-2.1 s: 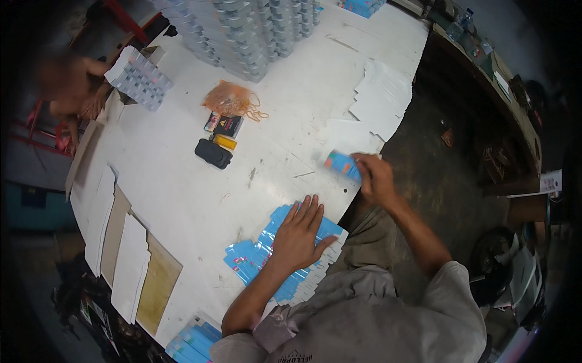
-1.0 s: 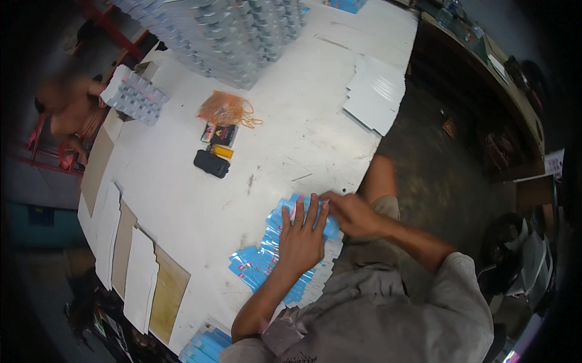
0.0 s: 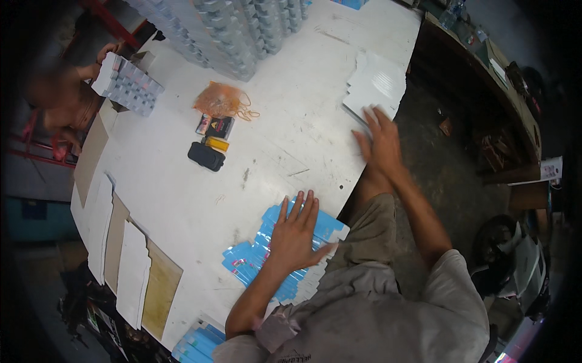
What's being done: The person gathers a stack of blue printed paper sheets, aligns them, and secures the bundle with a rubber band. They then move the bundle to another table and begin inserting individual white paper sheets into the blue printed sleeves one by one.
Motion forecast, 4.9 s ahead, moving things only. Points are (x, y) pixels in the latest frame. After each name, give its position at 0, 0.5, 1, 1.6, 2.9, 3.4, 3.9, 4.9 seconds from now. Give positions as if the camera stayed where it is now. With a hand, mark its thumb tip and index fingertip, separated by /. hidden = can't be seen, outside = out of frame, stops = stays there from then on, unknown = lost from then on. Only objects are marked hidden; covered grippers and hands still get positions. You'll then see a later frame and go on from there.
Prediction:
blue printed carton blank: hidden (348, 129) (325, 169) hidden hidden hidden hidden hidden
blue printed carton blank: hidden hidden hidden hidden (365, 129) (315, 173) hidden hidden
left hand: (316, 233)/(314, 199) (317, 226)/(312, 197) (324, 229)/(317, 200) (313, 233)/(310, 200) (329, 228)/(313, 201) (319, 226)/(312, 198) (324, 225)/(315, 198) (318, 225)/(310, 197)
right hand: (360, 130)/(366, 112) (321, 212)/(321, 201) (334, 178)/(328, 158) (320, 202)/(321, 186) (357, 154)/(362, 139) (327, 187)/(324, 177) (367, 136)/(363, 111) (322, 202)/(321, 188)

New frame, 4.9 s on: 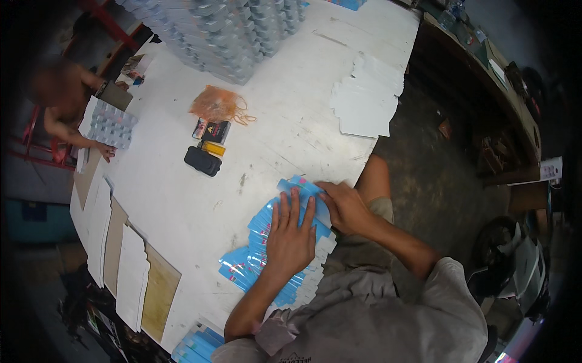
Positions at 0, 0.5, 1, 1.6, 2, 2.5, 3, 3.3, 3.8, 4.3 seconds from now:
stack of white carton blanks: (373, 89) (373, 89) (373, 89) (373, 89) (373, 89) (373, 89) (373, 89) (373, 89) (351, 115) (336, 118)
blue printed carton blank: (362, 111) (354, 141) (320, 169) hidden hidden hidden hidden hidden hidden hidden
blue printed carton blank: hidden hidden (360, 138) (344, 150) (307, 212) hidden hidden hidden hidden hidden
blue printed carton blank: hidden hidden hidden hidden (362, 101) (362, 101) (318, 171) hidden hidden hidden
right hand: (319, 205)/(317, 190) (340, 170)/(335, 154) (330, 178)/(324, 160) (354, 160)/(350, 147) (315, 212)/(314, 204) (343, 166)/(344, 143) (327, 186)/(325, 172) (322, 184)/(327, 174) (344, 111)/(359, 77) (328, 182)/(321, 167)

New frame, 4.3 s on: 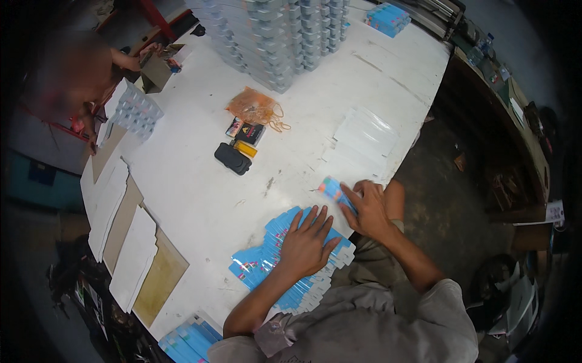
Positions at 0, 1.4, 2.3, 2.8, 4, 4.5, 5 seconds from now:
blue printed carton blank: hidden hidden (346, 189) (329, 200) hidden hidden hidden
blue printed carton blank: hidden hidden hidden hidden (332, 200) (326, 211) hidden
left hand: (335, 240)/(329, 216) (327, 239)/(317, 214) (332, 236)/(324, 218) (329, 235)/(325, 212) (328, 237)/(322, 216) (327, 238)/(320, 204) (325, 236)/(321, 204)
right hand: (350, 200)/(346, 185) (343, 207)/(338, 192) (342, 218)/(340, 214) (336, 212)/(337, 195) (338, 215)/(339, 195) (334, 218)/(334, 200) (337, 218)/(335, 200)

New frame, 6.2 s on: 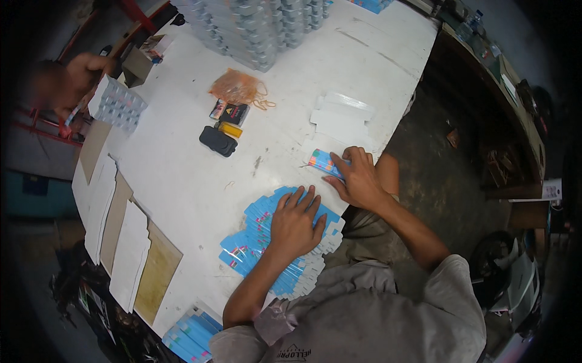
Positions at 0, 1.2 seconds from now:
right hand: (336, 171)/(333, 154) (348, 165)/(341, 147)

